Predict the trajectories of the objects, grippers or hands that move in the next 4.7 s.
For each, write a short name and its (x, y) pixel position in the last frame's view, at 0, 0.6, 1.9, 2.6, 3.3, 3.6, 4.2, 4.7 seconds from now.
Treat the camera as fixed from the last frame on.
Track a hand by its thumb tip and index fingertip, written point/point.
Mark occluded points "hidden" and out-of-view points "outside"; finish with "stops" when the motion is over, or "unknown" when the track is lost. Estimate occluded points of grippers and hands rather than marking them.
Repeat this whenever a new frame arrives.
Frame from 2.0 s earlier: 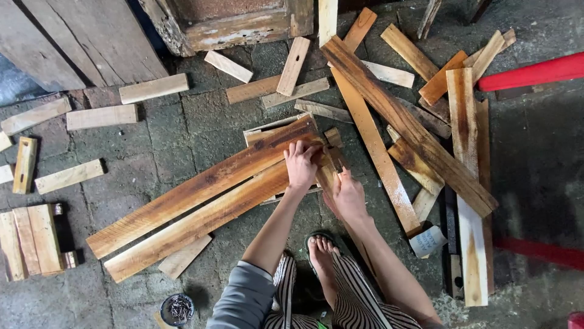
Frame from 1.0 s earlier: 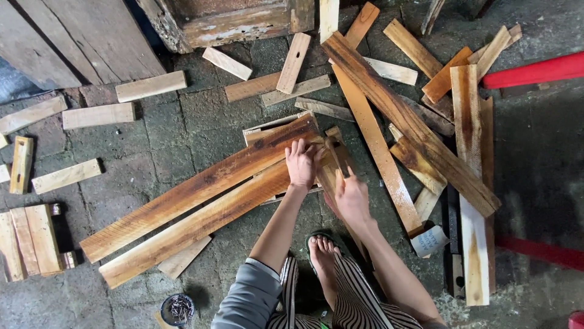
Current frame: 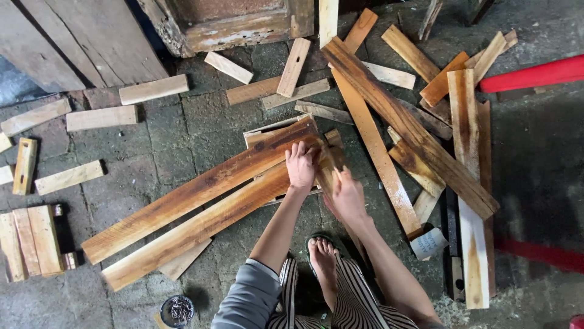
claw hammer with black grip: (340, 174) (349, 175) (352, 181) (356, 184) (342, 176) (342, 176) (357, 182) (354, 170)
left hand: (322, 153)/(316, 153) (315, 177)/(308, 159) (304, 183)/(293, 152) (300, 179)/(293, 148) (292, 171)/(294, 147) stops
right hand: (331, 181)/(336, 176) (336, 181)/(346, 171) (342, 184)/(346, 180) (345, 190)/(351, 178) (329, 178)/(334, 174) (332, 181)/(336, 175) (338, 187)/(343, 190) (342, 165)/(347, 165)

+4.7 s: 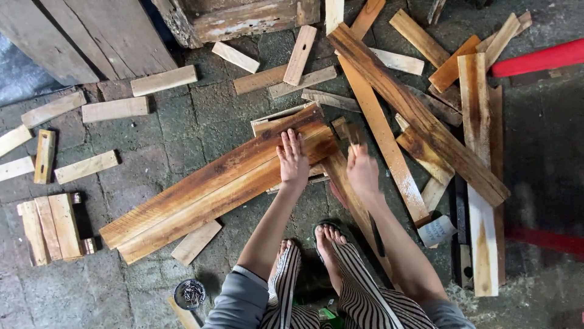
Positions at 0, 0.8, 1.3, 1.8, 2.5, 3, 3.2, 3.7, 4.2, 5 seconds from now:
claw hammer with black grip: (359, 158) (351, 169) (349, 170) (347, 156) (347, 151) (352, 164) (350, 165) (359, 167) (356, 166) (349, 171)
right hand: (347, 153)/(352, 153) (337, 169)/(343, 176) (338, 174)/(342, 181) (335, 158)/(341, 163) (338, 155)/(346, 164) (337, 169)/(341, 173) (338, 166)/(340, 165) (349, 168)/(346, 163) (343, 164)/(345, 163) (339, 174)/(344, 181)

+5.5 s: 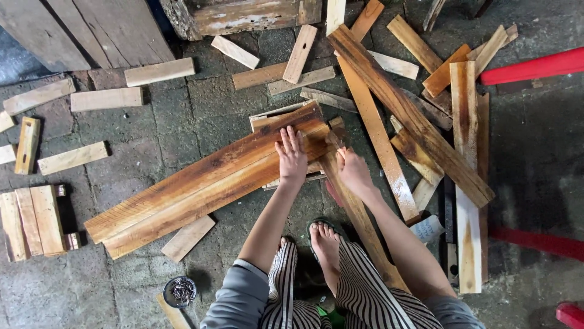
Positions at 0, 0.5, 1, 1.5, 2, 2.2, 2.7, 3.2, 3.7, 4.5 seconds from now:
claw hammer with black grip: (344, 155) (346, 153) (348, 164) (352, 161) (349, 167) (353, 167) (353, 153) (367, 176) (402, 205) (423, 217)
long golden-brown plank: (219, 192) (218, 193) (219, 191) (221, 191) (219, 192) (220, 191) (223, 188) (226, 187) (232, 187) (224, 182)
left hand: (298, 156)/(299, 134) (299, 156)/(299, 134) (302, 155)/(298, 133) (300, 154)/(297, 133) (302, 157)/(298, 133) (303, 157)/(298, 133) (296, 155)/(299, 133) (310, 163)/(299, 133) (298, 165)/(304, 146) (288, 158)/(294, 145)
right hand: (333, 158)/(338, 165) (337, 153)/(342, 163) (340, 166)/(337, 164) (339, 159)/(340, 170) (334, 170)/(337, 178) (343, 169)/(345, 166) (338, 149)/(344, 152) (356, 175)/(358, 177) (385, 199)/(392, 194) (326, 166)/(331, 143)

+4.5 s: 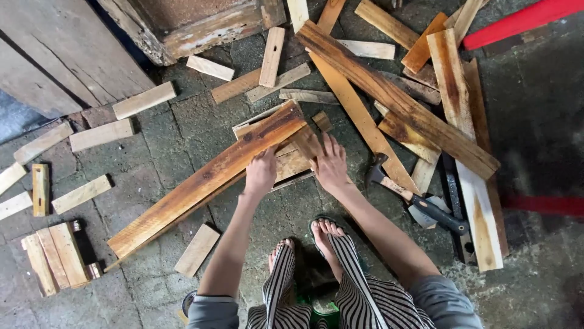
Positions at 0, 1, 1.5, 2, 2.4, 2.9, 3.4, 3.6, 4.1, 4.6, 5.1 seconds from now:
long golden-brown plank: (215, 194) (211, 206) (219, 218) (215, 221) (215, 223) (215, 222) (216, 223) (216, 223) (217, 223) (223, 216) (224, 207)
left hand: (275, 160)/(279, 147) (264, 181)/(269, 169) (272, 200)/(278, 191) (290, 189)/(276, 172) (301, 185)/(295, 170) (302, 184)/(299, 169) (304, 182)/(302, 167) (304, 179)/(303, 164) (303, 179)/(304, 165) (306, 178)/(293, 146) (254, 203)/(249, 183)
right hand: (314, 162)/(313, 138) (307, 163)/(307, 155) (317, 162)/(302, 146) (302, 174)/(293, 154) (306, 182)/(298, 160) (303, 181)/(305, 161) (305, 177)/(306, 159) (305, 176)/(306, 159) (306, 173)/(307, 157) (316, 160)/(324, 141) (311, 147)/(314, 134)

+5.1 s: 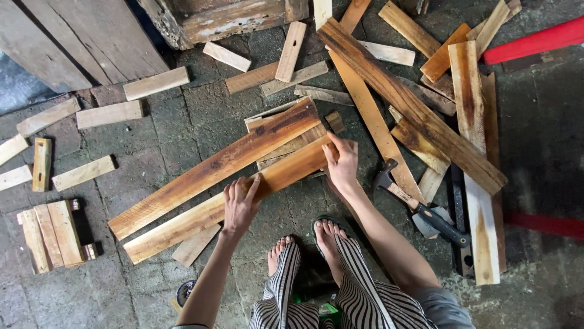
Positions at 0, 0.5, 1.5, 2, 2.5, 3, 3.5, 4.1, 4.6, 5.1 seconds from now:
long golden-brown plank: (231, 199) (225, 190) (223, 191) (220, 193) (221, 193) (223, 193) (217, 195) (222, 202) stops
long brown plank with dark knots: (216, 167) (216, 167) (216, 167) (216, 167) (216, 167) (216, 167) (207, 172) (209, 180) stops
left hand: (260, 198)/(258, 177) (258, 187)/(254, 164) (265, 191)/(262, 169) (305, 156)/(311, 133) (244, 205)/(247, 199) (175, 222)/(188, 222) (164, 217)/(170, 217) (171, 231)/(170, 229) (210, 235)/(212, 235) (311, 152)/(306, 129)
right hand: (324, 147)/(328, 134) (321, 135)/(322, 121) (319, 134)/(319, 121) (321, 131)/(321, 119) (318, 133)/(321, 122) (320, 133)/(324, 123) (319, 132)/(323, 122) (318, 133)/(322, 121) (314, 132)/(320, 124) (317, 134)/(322, 127)

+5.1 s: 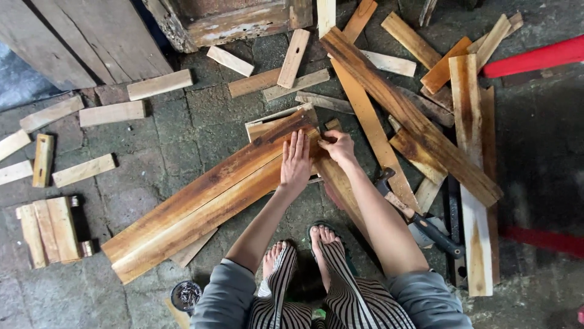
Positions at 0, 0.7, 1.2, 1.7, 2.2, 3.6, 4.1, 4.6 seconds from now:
claw hammer with black grip: (413, 217) (413, 217) (413, 217) (415, 217) (398, 186) (335, 177) (337, 178) (340, 171)
right hand: (318, 142)/(323, 134) (319, 141)/(323, 136) (356, 143)/(358, 130) (389, 206)/(399, 195) (398, 180)/(390, 181) (322, 174)/(331, 170) (325, 169)/(329, 176) (327, 166)/(334, 166)

